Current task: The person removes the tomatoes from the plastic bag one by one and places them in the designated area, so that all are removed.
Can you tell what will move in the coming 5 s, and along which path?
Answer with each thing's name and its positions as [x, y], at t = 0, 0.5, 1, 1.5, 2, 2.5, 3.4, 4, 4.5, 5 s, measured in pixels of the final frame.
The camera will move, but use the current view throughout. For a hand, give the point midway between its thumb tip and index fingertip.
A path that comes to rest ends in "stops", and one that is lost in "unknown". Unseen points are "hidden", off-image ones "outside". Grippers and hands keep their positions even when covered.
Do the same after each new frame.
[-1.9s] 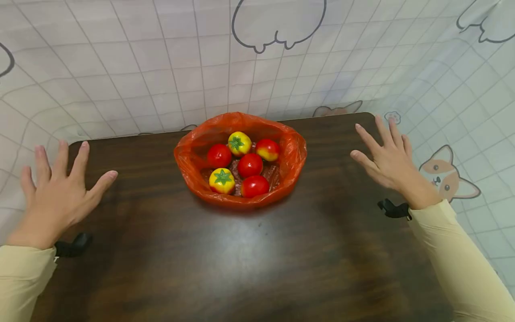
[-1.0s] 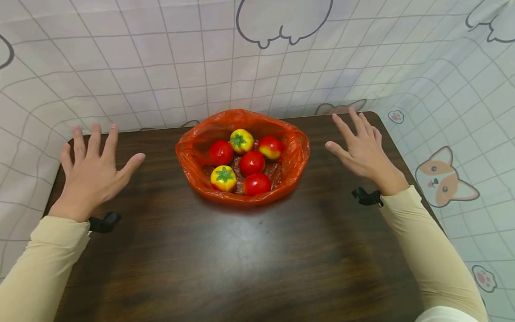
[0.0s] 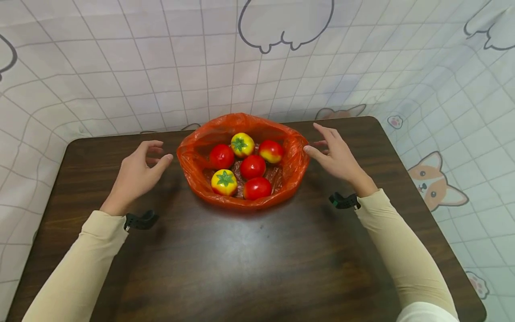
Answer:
red plastic bag: [242, 163] [244, 163] [245, 165] [242, 168] [237, 173] [233, 179] [220, 201] stops
red tomato: [257, 189] [257, 189] [257, 190] [255, 195] [251, 200] [246, 204] [234, 225] stops
red tomato with a yellow patch: [271, 151] [271, 151] [271, 151] [269, 155] [265, 158] [260, 162] [248, 179] stops
red tomato: [253, 167] [253, 167] [253, 167] [250, 172] [246, 176] [242, 179] [230, 197] stops
left hand: [171, 149] [182, 149] [189, 154] [185, 158] [180, 164] [175, 168] [159, 188] [157, 189] [157, 186] [158, 183]
right hand: [307, 136] [299, 141] [296, 147] [295, 151] [291, 155] [287, 159] [277, 178] [279, 179] [282, 169] [246, 202]

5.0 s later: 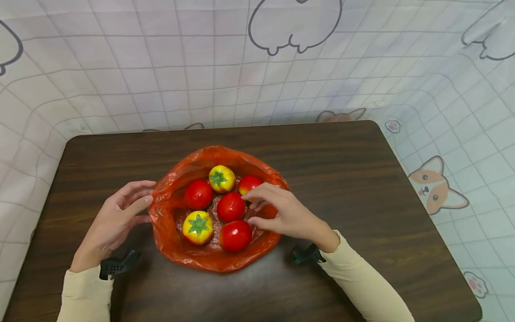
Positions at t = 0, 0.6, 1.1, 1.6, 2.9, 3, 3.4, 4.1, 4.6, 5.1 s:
red tomato: [236, 236] [236, 236] [235, 241] [234, 240] [249, 216] [252, 212] [266, 193] [280, 176] [285, 172] [292, 168]
right hand: [248, 209] [236, 225] [235, 238] [237, 238] [254, 212] [258, 207] [273, 190] [286, 176] [290, 172] [298, 168]

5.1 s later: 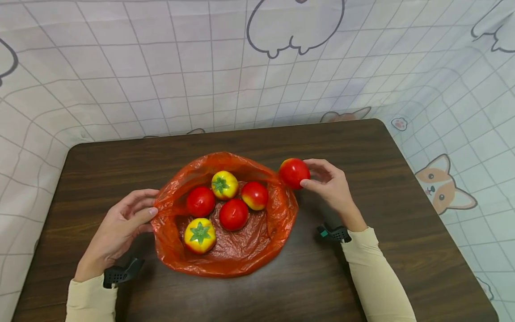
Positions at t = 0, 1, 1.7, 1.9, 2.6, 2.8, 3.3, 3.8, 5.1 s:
right hand: [301, 171] [305, 173] [303, 175] [304, 175] [309, 171] [303, 172] [273, 180] [258, 188] [256, 189]

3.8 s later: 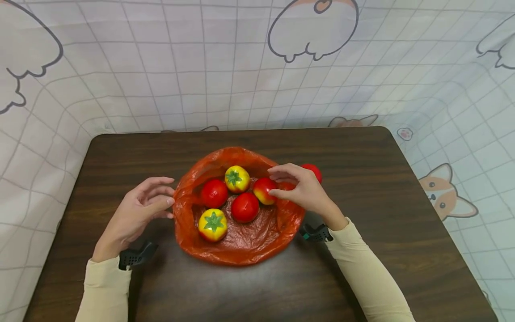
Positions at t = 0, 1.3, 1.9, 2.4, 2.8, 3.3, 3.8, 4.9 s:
red tomato with a yellow patch: [266, 191] [265, 188] [264, 191] [265, 193] [265, 193] [265, 189] [267, 183] [285, 173]
right hand: [269, 183] [267, 185] [265, 188] [267, 191] [267, 190] [267, 188] [270, 183] [289, 173]

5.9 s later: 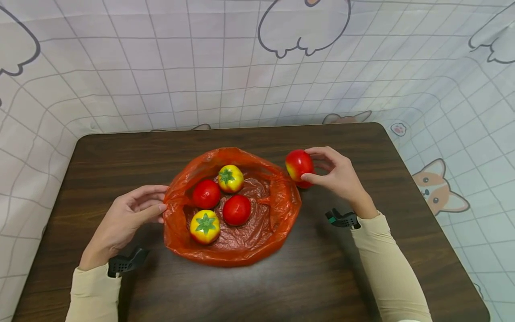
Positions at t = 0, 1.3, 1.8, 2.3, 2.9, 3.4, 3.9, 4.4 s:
red tomato with a yellow patch: [299, 165] [327, 170] [330, 172] stops
right hand: [302, 164] [327, 168] [328, 169] [328, 172] [324, 173] [327, 167] [304, 169] [277, 176]

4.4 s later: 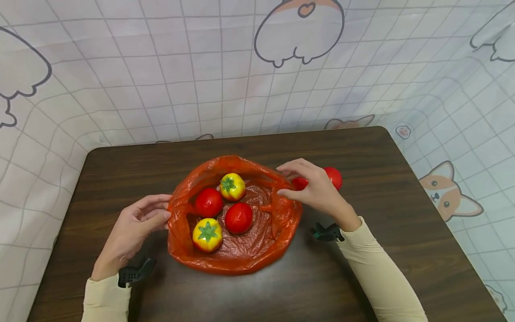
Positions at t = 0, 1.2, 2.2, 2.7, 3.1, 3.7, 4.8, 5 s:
red tomato: [238, 218] [238, 217] [239, 217] [239, 219] [238, 219] [239, 213] [247, 206] [249, 204]
right hand: [277, 182] [244, 209] [241, 213] [240, 215] [239, 216] [241, 212] [250, 204] [252, 203]

